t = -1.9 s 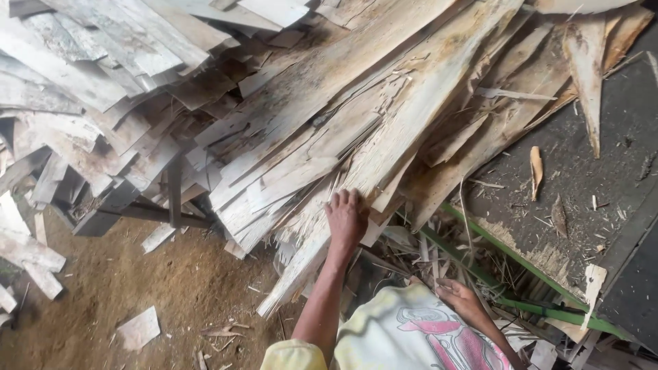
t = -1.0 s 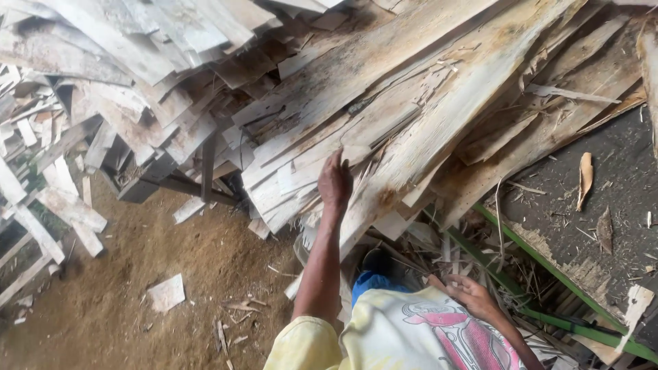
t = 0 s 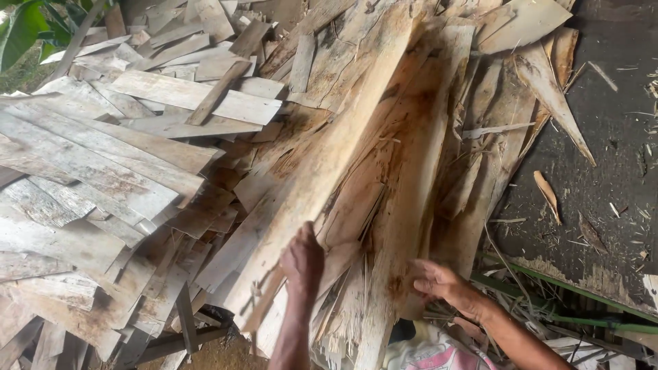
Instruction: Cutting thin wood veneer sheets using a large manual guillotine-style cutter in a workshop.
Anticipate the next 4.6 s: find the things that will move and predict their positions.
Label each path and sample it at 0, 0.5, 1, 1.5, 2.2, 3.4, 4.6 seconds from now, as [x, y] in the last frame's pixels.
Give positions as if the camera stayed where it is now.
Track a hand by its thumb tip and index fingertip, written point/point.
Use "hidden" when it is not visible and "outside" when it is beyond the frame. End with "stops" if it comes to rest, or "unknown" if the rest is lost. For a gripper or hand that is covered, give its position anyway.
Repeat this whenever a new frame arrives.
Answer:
long orange-tan wood veneer sheet: [334, 154] [392, 193] [403, 198] [461, 165] [641, 182] [619, 198] outside
left hand: [306, 234]/[312, 238] [356, 288]/[332, 273] [343, 273]/[332, 275] [392, 250]/[387, 245] [561, 241]/[544, 235] [516, 245]/[511, 245] [654, 283]/outside
right hand: [418, 285]/[411, 264] [396, 262]/[409, 242] [404, 259]/[401, 237] [452, 239]/[453, 217] [556, 243]/[553, 231] [585, 287]/[586, 286] outside

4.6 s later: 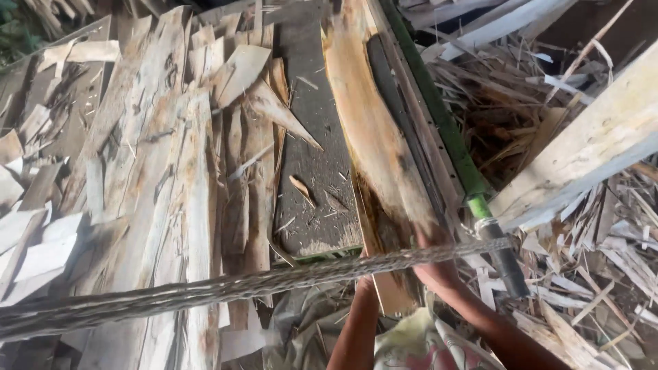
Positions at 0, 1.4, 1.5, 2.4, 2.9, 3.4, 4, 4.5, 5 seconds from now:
long orange-tan wood veneer sheet: [380, 154] [391, 163] [395, 167] [404, 167] [403, 171] [407, 170] [408, 155] [406, 153] [405, 164]
green guillotine blade lever with black handle: [437, 118] [453, 133] [447, 133] [440, 138] [442, 143] [440, 151] [448, 153] [449, 161] [459, 159]
left hand: [377, 248]/[386, 232] [395, 263]/[380, 242] [399, 262]/[383, 242] [411, 258]/[404, 242] [410, 266]/[398, 247] [411, 268]/[402, 249] [405, 230]/[397, 215] [406, 229]/[399, 213] [401, 232]/[395, 218]
right hand: [409, 252]/[418, 221] [503, 276]/[501, 245] [506, 275]/[502, 244] [494, 277]/[491, 247] [487, 279]/[500, 253] [482, 289]/[492, 272] [496, 291]/[504, 261] [489, 291]/[502, 271] [494, 283]/[507, 267]

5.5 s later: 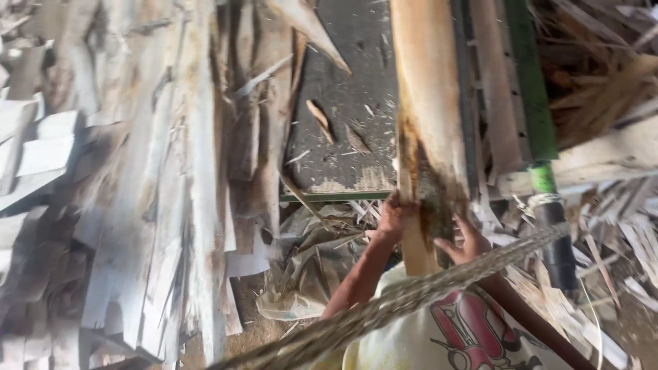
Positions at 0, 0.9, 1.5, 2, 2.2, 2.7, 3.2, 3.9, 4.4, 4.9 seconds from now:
long orange-tan wood veneer sheet: [430, 108] [436, 109] [432, 106] [437, 81] [439, 84] [434, 79] [285, 130] [328, 138] [312, 136] [288, 144]
green guillotine blade lever with black handle: [519, 98] [519, 98] [519, 98] [519, 98] [519, 98] [519, 98] [519, 98] [500, 105] [535, 67] [496, 86]
left hand: [416, 202]/[411, 192] [425, 198]/[421, 185] [416, 192]/[414, 186] [424, 174]/[425, 176] [422, 126]/[425, 129] [438, 88]/[434, 83] [320, 137]/[309, 128] [373, 131]/[379, 140] [370, 131]/[374, 138] [369, 131]/[372, 136]
right hand: [442, 240]/[458, 215] [445, 231]/[450, 224] [476, 278]/[475, 269] [461, 258]/[456, 254] [470, 259]/[467, 248] [487, 277]/[497, 261] [545, 213]/[556, 192] [512, 254]/[532, 228] [565, 234]/[578, 213] [513, 241]/[525, 217]

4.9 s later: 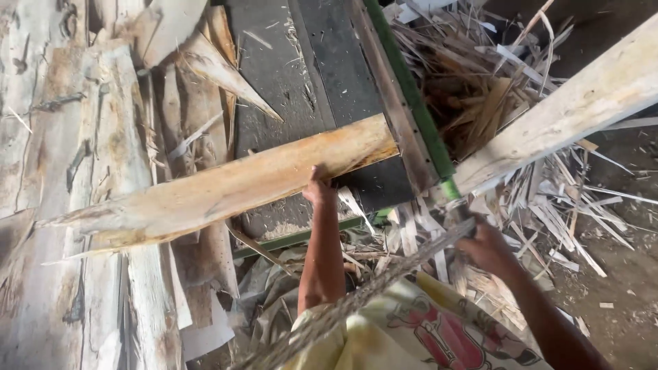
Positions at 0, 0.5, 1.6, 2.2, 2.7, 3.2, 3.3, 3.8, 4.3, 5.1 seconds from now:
long orange-tan wood veneer sheet: [236, 188] [219, 153] [338, 133] [287, 201] [187, 206] [179, 148] [209, 132] [354, 139] [363, 133] [355, 93]
green guillotine blade lever with black handle: [408, 108] [415, 91] [415, 91] [415, 91] [415, 91] [415, 91] [415, 91] [415, 91] [415, 91] [415, 79]
left hand: [314, 164]/[318, 168] [323, 189]/[322, 187] [346, 207]/[346, 202] [254, 260]/[260, 238] [208, 295]/[202, 264] [219, 217]/[220, 203] [230, 188]/[235, 180] [367, 222]/[366, 222] [386, 235]/[372, 211] [372, 186]/[353, 164]
right hand: [456, 238]/[460, 215] [439, 257]/[440, 227] [391, 270]/[394, 273] [337, 177]/[337, 147] [185, 218]/[199, 201] [236, 172]/[229, 143] [302, 176]/[299, 153] [397, 198]/[416, 185] [410, 190]/[420, 186] [462, 221]/[461, 192]

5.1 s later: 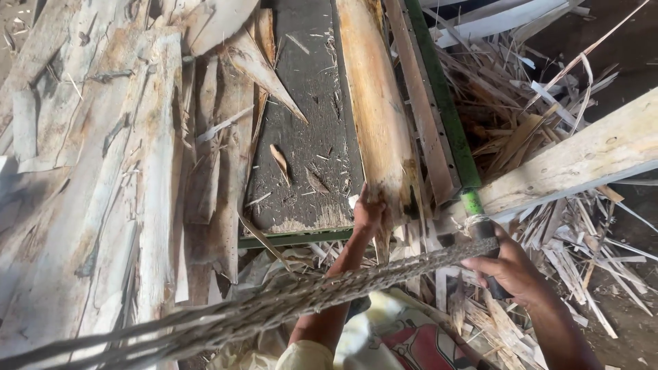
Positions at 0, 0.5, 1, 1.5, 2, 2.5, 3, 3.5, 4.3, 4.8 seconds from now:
long orange-tan wood veneer sheet: [378, 113] [380, 116] [383, 110] [379, 117] [366, 116] [365, 126] [302, 101] [258, 179] [259, 188] [268, 184]
green guillotine blade lever with black handle: [439, 113] [433, 122] [430, 125] [421, 145] [422, 139] [432, 151] [433, 144] [438, 146] [421, 154] [424, 138]
left hand: [381, 207]/[365, 183] [381, 210]/[367, 186] [382, 195]/[370, 173] [383, 199]/[367, 178] [363, 213]/[354, 196] [362, 179]/[363, 181] [359, 161]/[355, 155] [278, 190]/[281, 186] [304, 190]/[300, 190] [314, 184]/[310, 187]
right hand: [466, 264]/[470, 232] [466, 266]/[470, 234] [462, 265]/[469, 233] [440, 278]/[451, 256] [449, 279]/[457, 255] [457, 276]/[462, 254] [452, 272]/[459, 264] [463, 275]/[473, 264] [448, 281]/[463, 264] [471, 270]/[481, 252]

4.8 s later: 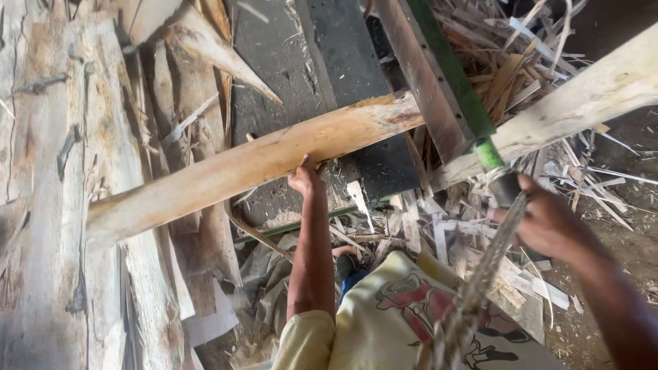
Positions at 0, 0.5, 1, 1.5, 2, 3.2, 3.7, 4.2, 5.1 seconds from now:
long orange-tan wood veneer sheet: [257, 164] [254, 161] [288, 131] [340, 159] [345, 158] [314, 148] [330, 179] [238, 208] hidden
green guillotine blade lever with black handle: [437, 82] [412, 106] [426, 98] [442, 93] [453, 86] [469, 86] [469, 86] hidden hidden
long narrow pale wood veneer strip: [123, 170] [123, 170] [123, 170] [123, 170] [123, 170] [123, 170] [123, 170] [123, 170] [134, 250]
left hand: [306, 156]/[301, 160] [305, 156]/[301, 157] [326, 172]/[324, 169] [351, 194]/[343, 196] [362, 217]/[361, 218] [372, 207]/[363, 199] [357, 217]/[334, 218] [315, 276]/[305, 266] outside/[152, 367]
right hand: [490, 215]/[496, 195] [444, 226]/[445, 212] [462, 223]/[473, 217] [472, 216]/[477, 218] [473, 212]/[480, 214] [431, 267]/[426, 231] [429, 251]/[426, 242] [392, 248]/[384, 240] [232, 329]/[222, 323]

